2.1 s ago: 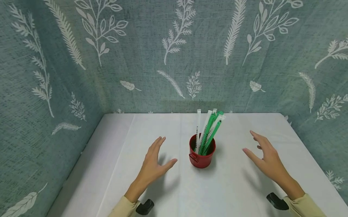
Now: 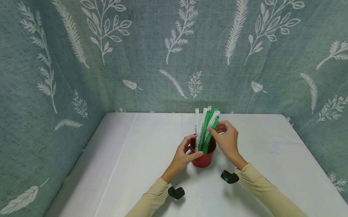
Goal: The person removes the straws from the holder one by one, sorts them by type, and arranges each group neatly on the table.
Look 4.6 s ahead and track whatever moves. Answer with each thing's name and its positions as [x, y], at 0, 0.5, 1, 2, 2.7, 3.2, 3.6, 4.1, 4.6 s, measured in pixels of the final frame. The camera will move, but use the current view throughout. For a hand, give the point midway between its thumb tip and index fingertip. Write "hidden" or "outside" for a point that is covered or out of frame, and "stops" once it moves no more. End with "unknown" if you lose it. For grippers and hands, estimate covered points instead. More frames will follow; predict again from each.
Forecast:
green wrapped straw: [211, 136] [213, 129] [220, 121] [230, 128] [226, 137] [225, 141] [222, 143] [221, 147] [219, 151]
right hand: [208, 127] [213, 118] [226, 102] [229, 104] [221, 113] [218, 117] [216, 121] [214, 124] [213, 128]

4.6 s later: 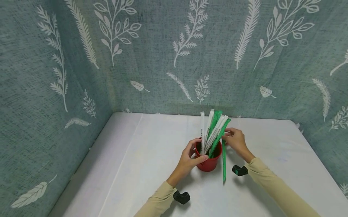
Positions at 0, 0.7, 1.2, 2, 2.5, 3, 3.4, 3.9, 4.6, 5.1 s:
green wrapped straw: [219, 137] [219, 137] [219, 137] [219, 137] [219, 137] [219, 137] [219, 137] [219, 138] [224, 137] [228, 132]
right hand: [218, 133] [217, 139] [217, 138] [221, 133] [222, 128] [222, 127] [219, 128] [216, 130] [224, 126] [230, 121]

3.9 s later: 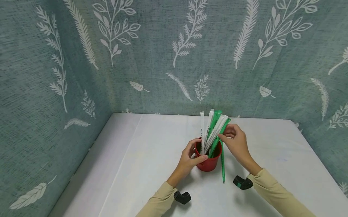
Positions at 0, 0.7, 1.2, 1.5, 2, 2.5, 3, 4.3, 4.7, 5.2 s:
green wrapped straw: [219, 137] [223, 136] [227, 131] [231, 129] [242, 123] [243, 125] [241, 131] [233, 144] [231, 148] [230, 151]
right hand: [216, 130] [224, 126] [230, 120] [233, 118] [245, 111] [246, 109] [241, 113] [228, 123] [226, 126] [224, 130]

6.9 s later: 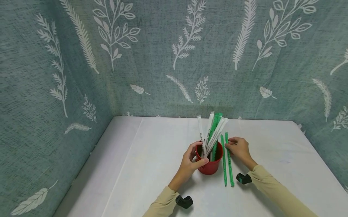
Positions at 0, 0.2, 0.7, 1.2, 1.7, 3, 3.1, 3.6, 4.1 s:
right hand: [222, 142] [222, 142] [223, 142] [223, 138] [222, 133] [212, 134] [212, 135] [210, 134] [215, 129]

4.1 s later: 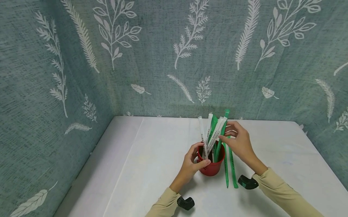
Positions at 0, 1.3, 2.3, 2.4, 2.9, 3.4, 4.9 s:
green wrapped straw: [222, 136] [234, 128] [246, 125] [247, 126] [247, 132] [246, 138] [241, 155]
right hand: [217, 130] [233, 118] [245, 115] [246, 115] [245, 119] [243, 124] [234, 138]

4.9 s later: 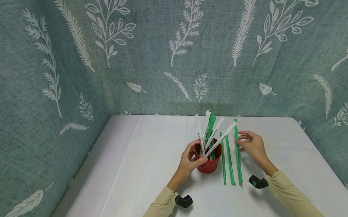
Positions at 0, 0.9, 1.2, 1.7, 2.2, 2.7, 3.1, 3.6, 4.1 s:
green wrapped straw: [238, 152] [239, 157] [238, 158] stops
right hand: [231, 136] [231, 143] [230, 145] [229, 146] [229, 143] [227, 136] [222, 133] [217, 130] [211, 128]

